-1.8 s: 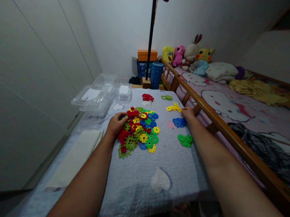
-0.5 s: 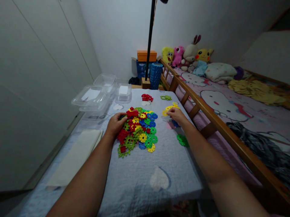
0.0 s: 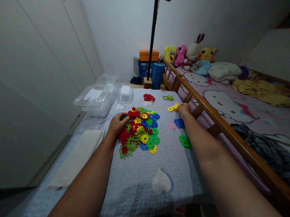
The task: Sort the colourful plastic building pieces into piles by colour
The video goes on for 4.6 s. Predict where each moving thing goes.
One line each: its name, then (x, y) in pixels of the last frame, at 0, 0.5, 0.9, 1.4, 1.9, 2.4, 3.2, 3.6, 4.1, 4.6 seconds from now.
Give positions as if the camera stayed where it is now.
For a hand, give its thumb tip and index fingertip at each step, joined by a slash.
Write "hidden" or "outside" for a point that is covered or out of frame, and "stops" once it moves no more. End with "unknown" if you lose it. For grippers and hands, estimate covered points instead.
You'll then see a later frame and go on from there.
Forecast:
yellow snowflake disc: (172, 110) (176, 107) hidden hidden hidden hidden hidden hidden hidden hidden
blue snowflake disc: (155, 125) (155, 125) (155, 124) (165, 118) (181, 120) hidden hidden hidden hidden hidden
blue snowflake disc: (156, 117) (156, 117) (156, 117) (156, 117) (156, 117) (156, 117) (157, 117) (166, 117) (176, 118) hidden

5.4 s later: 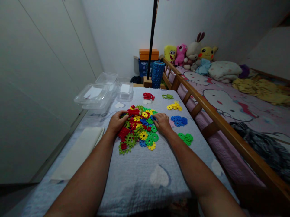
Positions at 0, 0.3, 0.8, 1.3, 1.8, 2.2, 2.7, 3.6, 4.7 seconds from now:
blue snowflake disc: (153, 118) (156, 118) (181, 116) (180, 117) (180, 118) (180, 118) (180, 118) hidden hidden
green snowflake disc: (155, 113) (155, 113) (155, 113) (155, 113) (155, 113) (155, 114) (157, 116) (184, 136) hidden
green snowflake disc: (154, 128) (154, 128) (154, 128) (154, 128) (154, 128) (154, 128) (154, 128) (154, 128) (169, 129)
right hand: (154, 121)/(152, 117) (157, 118)/(154, 117) (182, 114)/(179, 113) (174, 116)/(171, 113) (158, 119)/(155, 113) (158, 120)/(154, 113) (159, 117)/(158, 117) (185, 137)/(183, 137) (170, 128)/(171, 129)

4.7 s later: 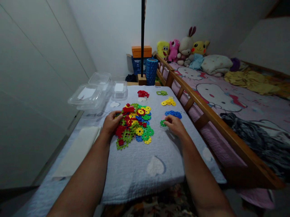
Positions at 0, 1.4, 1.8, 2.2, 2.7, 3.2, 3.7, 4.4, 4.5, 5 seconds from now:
green snowflake disc: hidden (147, 119) (148, 118) (152, 113) (174, 117) (179, 128) stops
right hand: (163, 123)/(165, 123) (146, 121)/(144, 116) (149, 119)/(145, 118) (155, 112)/(152, 114) (175, 115)/(175, 115) (181, 126)/(180, 127) (166, 121)/(164, 121) (145, 116)/(144, 114) stops

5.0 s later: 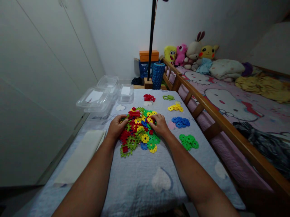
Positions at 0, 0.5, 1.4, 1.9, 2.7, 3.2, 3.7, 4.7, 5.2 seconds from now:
red plastic building piece: (151, 119) (151, 117) (154, 120) (153, 104) (151, 99) (148, 97) stops
yellow snowflake disc: hidden hidden hidden (157, 117) (157, 117) (157, 117) (157, 116) (178, 107) (178, 108)
right hand: (150, 123)/(149, 118) (153, 117)/(152, 120) (153, 122)/(154, 114) (151, 105)/(153, 104) (152, 105)/(150, 102) (151, 103)/(149, 100) (157, 119)/(157, 116) (181, 110)/(179, 109) (166, 112)/(164, 110)

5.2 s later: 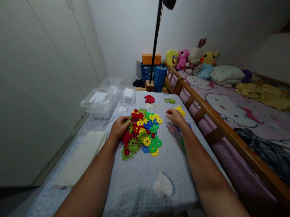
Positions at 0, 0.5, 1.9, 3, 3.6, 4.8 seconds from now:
yellow snowflake disc: (159, 121) (160, 120) (179, 111) hidden hidden hidden
yellow snowflake disc: (156, 116) (156, 116) (156, 116) (173, 109) (175, 110) hidden
blue snowflake disc: hidden hidden (156, 121) (156, 121) (156, 120) (181, 123)
right hand: (168, 115)/(166, 113) (161, 123)/(161, 120) (164, 116)/(163, 114) (175, 110)/(175, 108) (158, 121)/(157, 118) (184, 124)/(182, 124)

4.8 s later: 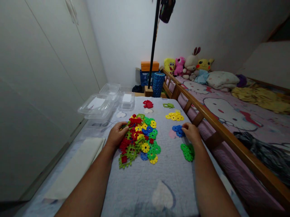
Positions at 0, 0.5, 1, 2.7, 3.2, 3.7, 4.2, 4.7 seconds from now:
yellow snowflake disc: (154, 124) (154, 124) (152, 125) (169, 114) (171, 115) (171, 115) hidden hidden
green snowflake disc: hidden hidden hidden (151, 121) (151, 121) (155, 120) (178, 124) (192, 150)
right hand: (183, 129)/(181, 128) (174, 126)/(171, 125) (155, 131)/(152, 123) (171, 115)/(170, 114) (153, 123)/(152, 119) (155, 123)/(155, 120) (176, 125)/(175, 121) (189, 149)/(190, 148)

